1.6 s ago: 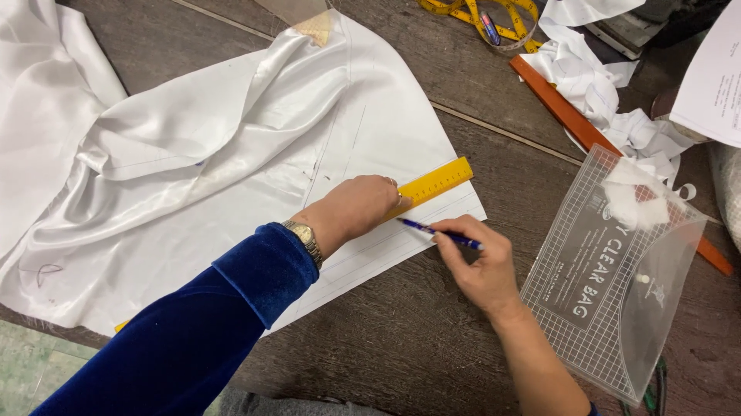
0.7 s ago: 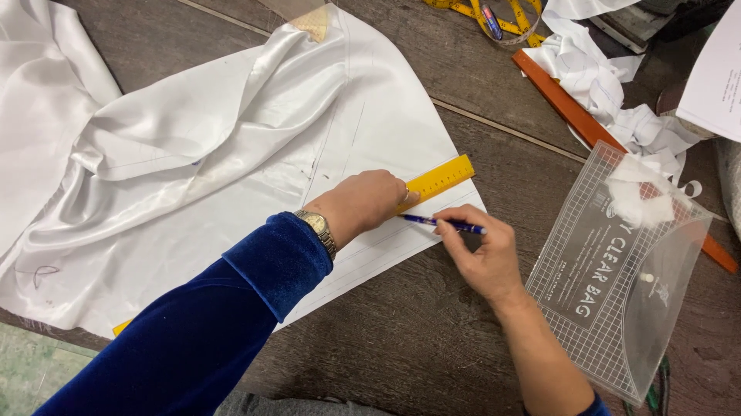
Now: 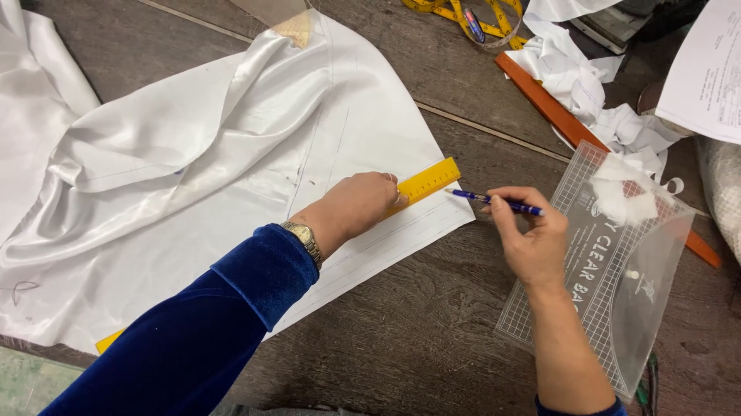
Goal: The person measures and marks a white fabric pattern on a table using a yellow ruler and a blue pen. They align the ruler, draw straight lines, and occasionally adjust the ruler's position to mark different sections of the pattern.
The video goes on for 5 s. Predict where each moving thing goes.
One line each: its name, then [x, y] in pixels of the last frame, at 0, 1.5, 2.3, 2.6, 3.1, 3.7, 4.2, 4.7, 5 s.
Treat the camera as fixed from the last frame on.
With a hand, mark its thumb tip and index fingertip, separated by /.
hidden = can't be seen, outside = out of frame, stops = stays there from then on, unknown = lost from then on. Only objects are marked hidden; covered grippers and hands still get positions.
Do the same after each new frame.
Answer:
yellow ruler: [415, 188] [426, 182] [433, 179] stops
blue pen: [496, 201] [492, 196] [467, 207] [484, 197] [495, 195] [492, 194] [502, 190] [517, 188] [528, 193]
left hand: [379, 207]/[387, 201] [390, 207]/[397, 198] [403, 203]/[407, 191] [405, 202]/[409, 191] [411, 203]/[417, 192] [421, 197]/[417, 189] [417, 200]/[417, 187] [413, 201]/[418, 187] [409, 199]/[421, 191]
right hand: [495, 199]/[491, 195] [491, 194]/[487, 192] [465, 203]/[459, 201] [484, 196]/[479, 193] [493, 194]/[489, 191] [490, 193]/[485, 191] [501, 187]/[498, 185] [517, 184]/[514, 182] [532, 195]/[525, 187]

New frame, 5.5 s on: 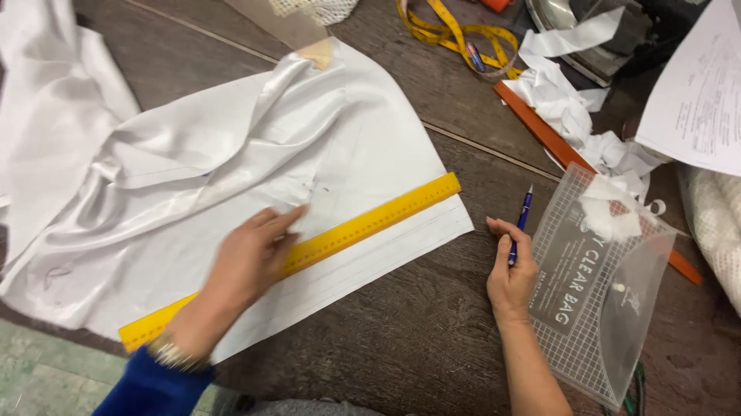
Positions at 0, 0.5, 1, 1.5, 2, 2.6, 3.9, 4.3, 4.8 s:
blue pen: [521, 223] [507, 211] [507, 210] [507, 203] [503, 200] [503, 172] [493, 175] [500, 176] [482, 177]
left hand: [293, 238]/[304, 210] [170, 320]/[172, 291] [117, 340]/[133, 332] [95, 367]/[112, 362] [121, 354]/[113, 338] [132, 364]/[119, 353] [123, 359]/[127, 343] [121, 361]/[125, 350] [113, 358]/[117, 346]
right hand: [507, 234]/[497, 222] [488, 232]/[483, 217] [487, 232]/[486, 214] [488, 226]/[487, 209] [486, 222]/[483, 203] [493, 198]/[483, 182] [477, 202]/[474, 188] [484, 205]/[479, 190] [475, 199]/[462, 188]

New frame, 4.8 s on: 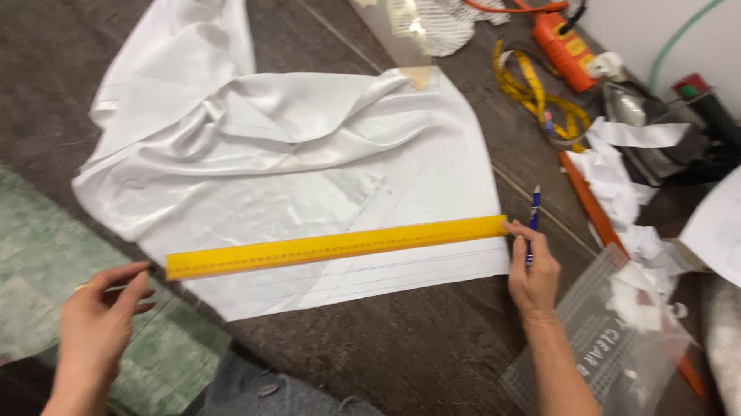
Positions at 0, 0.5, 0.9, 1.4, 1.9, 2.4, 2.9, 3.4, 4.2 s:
yellow ruler: [342, 245] [352, 242] [353, 242] [353, 241] [351, 242] [346, 242] [342, 242] [328, 223] [339, 234]
blue pen: [534, 222] [517, 221] [514, 221] [514, 220] [514, 221] [513, 220] [535, 217] [589, 228] [573, 226]
left hand: [142, 276]/[147, 267] [149, 265]/[161, 258] [156, 266]/[168, 260] [158, 264]/[168, 259] [158, 262]/[170, 262] [153, 260]/[156, 261] [159, 267]/[165, 255] [143, 258]/[143, 251] [149, 264]/[150, 258]
right hand: [520, 240]/[511, 226] [504, 238]/[494, 227] [499, 239]/[491, 228] [499, 237]/[492, 229] [498, 237]/[491, 231] [498, 236]/[491, 230] [524, 232]/[513, 227] [576, 225]/[568, 219] [546, 226]/[547, 220]

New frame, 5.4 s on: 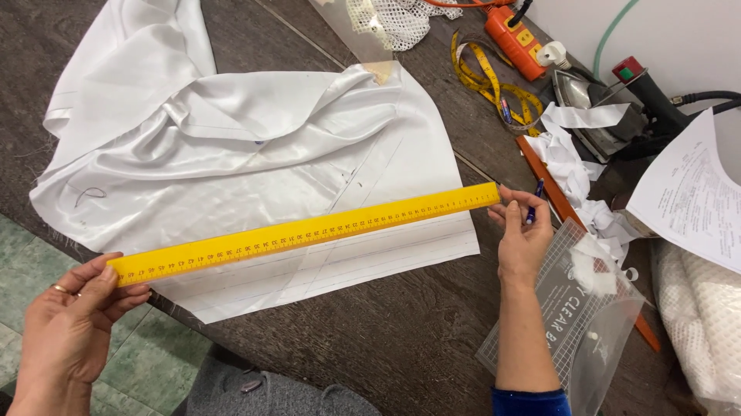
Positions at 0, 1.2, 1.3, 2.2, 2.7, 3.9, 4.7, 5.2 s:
yellow ruler: [313, 230] [312, 233] [313, 232] [311, 232] [312, 232] [321, 234] [327, 238] [326, 239]
blue pen: [535, 201] [533, 203] [532, 203] [532, 200] [530, 200] [533, 200] [520, 203] [516, 202]
left hand: [117, 269]/[117, 261] [112, 270]/[116, 261] [112, 269]/[116, 259] [109, 269]/[114, 258] [110, 269]/[116, 258] [124, 273]/[119, 267] [139, 273]/[135, 280] [144, 267]/[139, 278]

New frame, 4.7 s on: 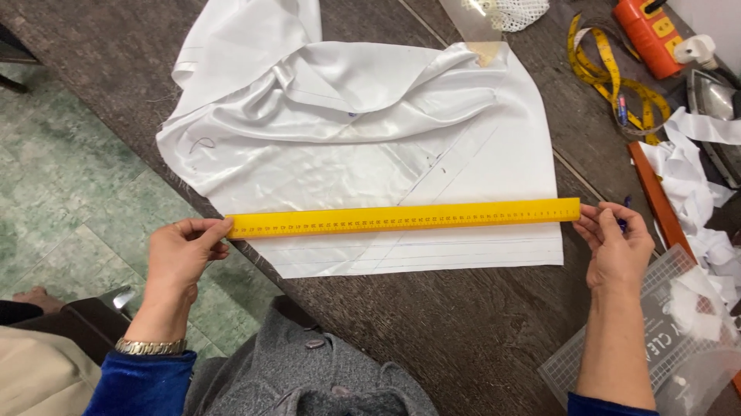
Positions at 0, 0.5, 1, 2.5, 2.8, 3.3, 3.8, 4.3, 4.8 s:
blue pen: [625, 215] [618, 213] [615, 211] [610, 211] stops
right hand: [605, 208]/[602, 206] [596, 209]/[595, 208] [590, 214]/[589, 210] [583, 216]/[580, 213] stops

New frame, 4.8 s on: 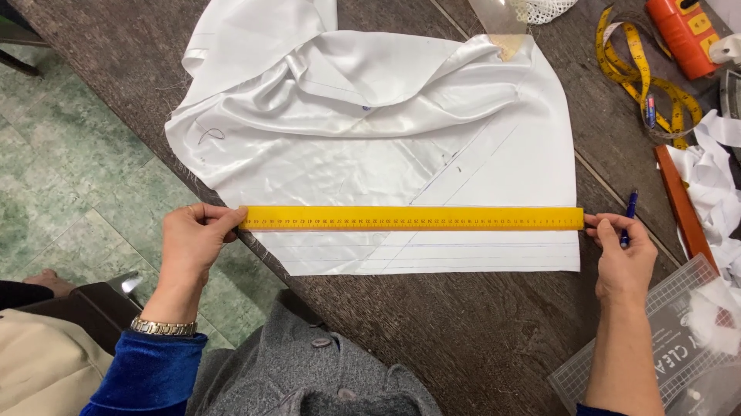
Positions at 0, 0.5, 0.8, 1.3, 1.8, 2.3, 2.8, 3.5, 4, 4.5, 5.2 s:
blue pen: [629, 216] [629, 215] [629, 215] [629, 217] [630, 217] [631, 219] [609, 218] [608, 218] [654, 195] [634, 167] [618, 166]
left hand: [245, 209]/[237, 217] [245, 208]/[237, 218] [245, 208]/[238, 217] [244, 208]/[235, 214] [242, 208]/[232, 216] [245, 208]/[236, 217] [245, 210]/[237, 219] [246, 211]/[241, 215] [298, 230]/[305, 226] [343, 226]/[353, 223] [345, 219]/[359, 216]
right hand: [602, 221]/[600, 219] [602, 222]/[601, 219] [603, 222]/[600, 219] [602, 221]/[599, 220] [603, 222]/[600, 219] [608, 226]/[600, 222] [586, 230]/[575, 223] [582, 230]/[573, 221] [626, 213]/[615, 203] [623, 199]/[603, 188] [537, 265]/[525, 258]

